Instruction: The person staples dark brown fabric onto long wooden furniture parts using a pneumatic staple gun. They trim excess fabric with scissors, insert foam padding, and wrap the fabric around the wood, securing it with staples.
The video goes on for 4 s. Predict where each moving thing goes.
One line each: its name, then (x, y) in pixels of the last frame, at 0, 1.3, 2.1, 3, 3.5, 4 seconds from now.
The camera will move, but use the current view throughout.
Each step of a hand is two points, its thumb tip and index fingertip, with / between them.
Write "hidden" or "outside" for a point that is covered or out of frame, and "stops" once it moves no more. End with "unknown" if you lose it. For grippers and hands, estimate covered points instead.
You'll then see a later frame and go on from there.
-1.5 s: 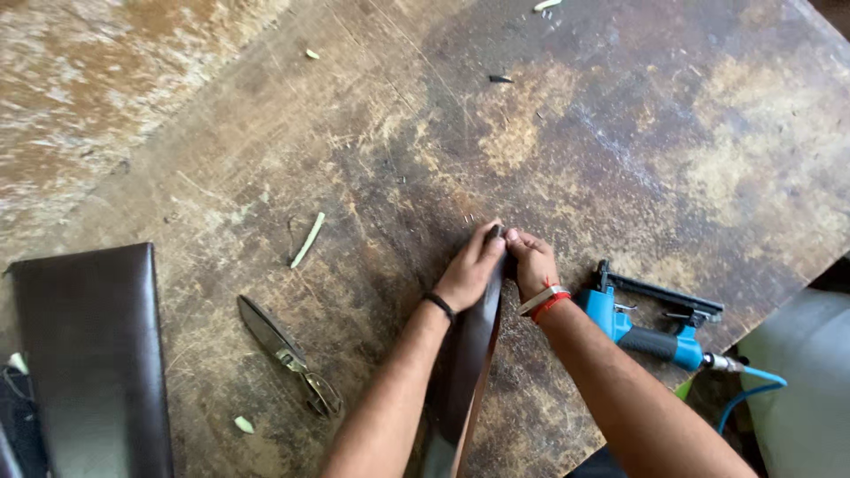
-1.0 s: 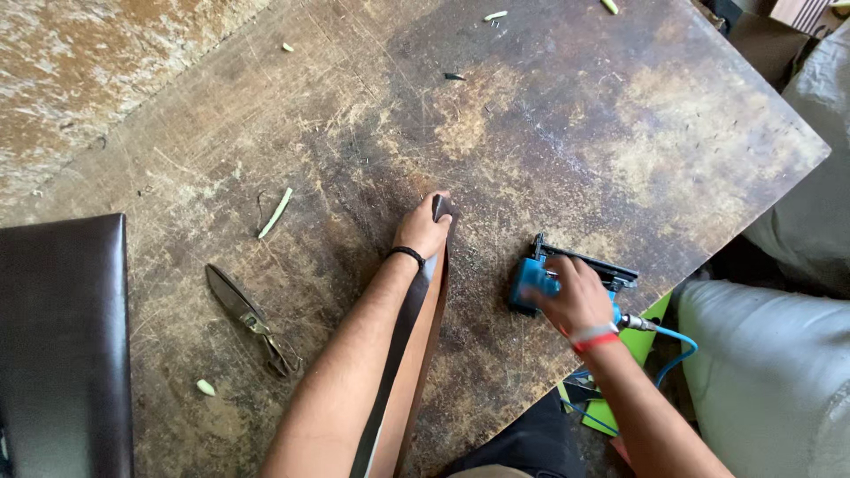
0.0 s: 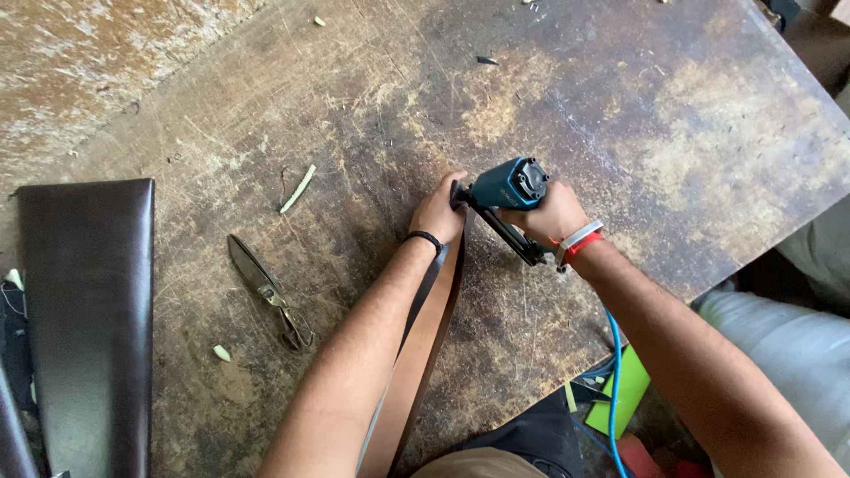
long wooden panel with dark brown fabric: (414, 365) (418, 258) (459, 189) (469, 176) (484, 168) (504, 153)
blue pneumatic staple gun: (511, 202) (541, 250) stops
left hand: (463, 211)/(464, 172) (380, 317)/(356, 298) (342, 420)/(311, 406) (381, 352)/(358, 323) (377, 350)/(356, 322) (400, 318)/(380, 289)
right hand: (503, 217)/(519, 210) (492, 277)/(493, 254) (409, 355)/(385, 334) (414, 282)/(387, 265) (527, 309)/(537, 312) unknown

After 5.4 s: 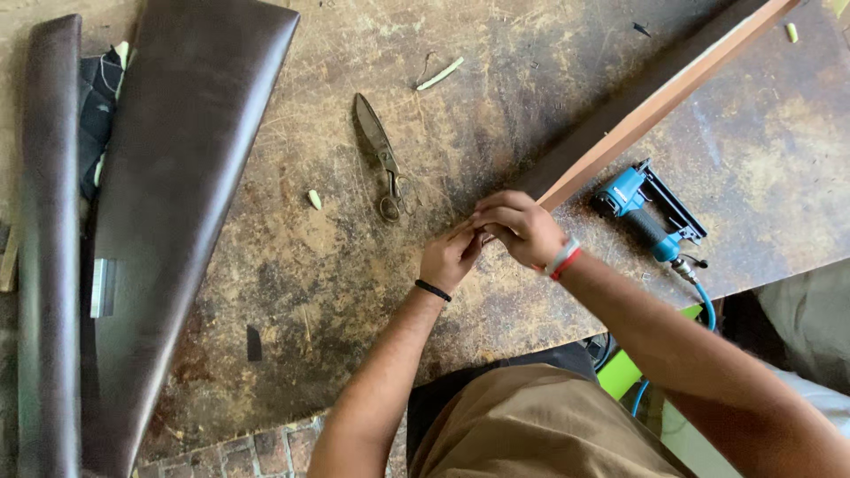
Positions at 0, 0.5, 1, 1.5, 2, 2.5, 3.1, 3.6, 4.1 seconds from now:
long wooden panel with dark brown fabric: (640, 109) (635, 104) (635, 115) (628, 117) (637, 119) (634, 120) (603, 137) (503, 200) (480, 217)
blue pneumatic staple gun: (648, 212) (648, 212) (648, 212) (644, 204) (549, 257) (531, 263) (583, 246) (620, 221) (694, 144)
left hand: (481, 240)/(478, 228) (472, 228)/(471, 219) (486, 231)/(482, 209) (487, 240)/(481, 204) (488, 237)/(487, 198) (487, 242)/(488, 198) (420, 293)/(414, 265) (435, 284)/(425, 268) (577, 195)/(575, 189)
right hand: (490, 230)/(484, 219) (475, 210)/(478, 233) (481, 240)/(474, 250) (610, 236)/(645, 194) (537, 283)/(551, 281) (528, 288)/(540, 292) (565, 274)/(574, 274) (594, 239)/(610, 244) (646, 167)/(662, 176)

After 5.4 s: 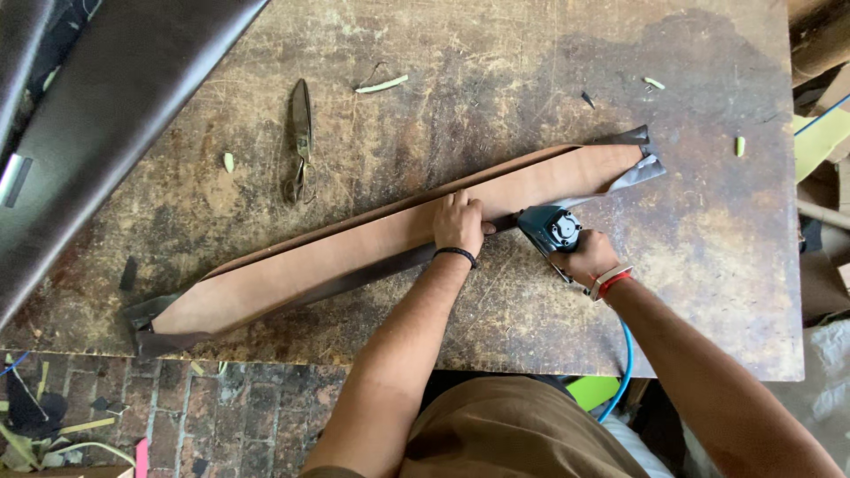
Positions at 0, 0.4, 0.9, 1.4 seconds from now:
long wooden panel with dark brown fabric: (398, 239) (396, 236) (419, 218) (421, 225)
blue pneumatic staple gun: (555, 238) (555, 230) (425, 254) (405, 288)
left hand: (492, 226)/(476, 212) (481, 235)/(467, 218) (331, 285)/(321, 281) (339, 277)/(321, 263)
right hand: (552, 256)/(569, 254) (552, 250)/(564, 251) (426, 269)/(438, 263) (407, 309)/(418, 291)

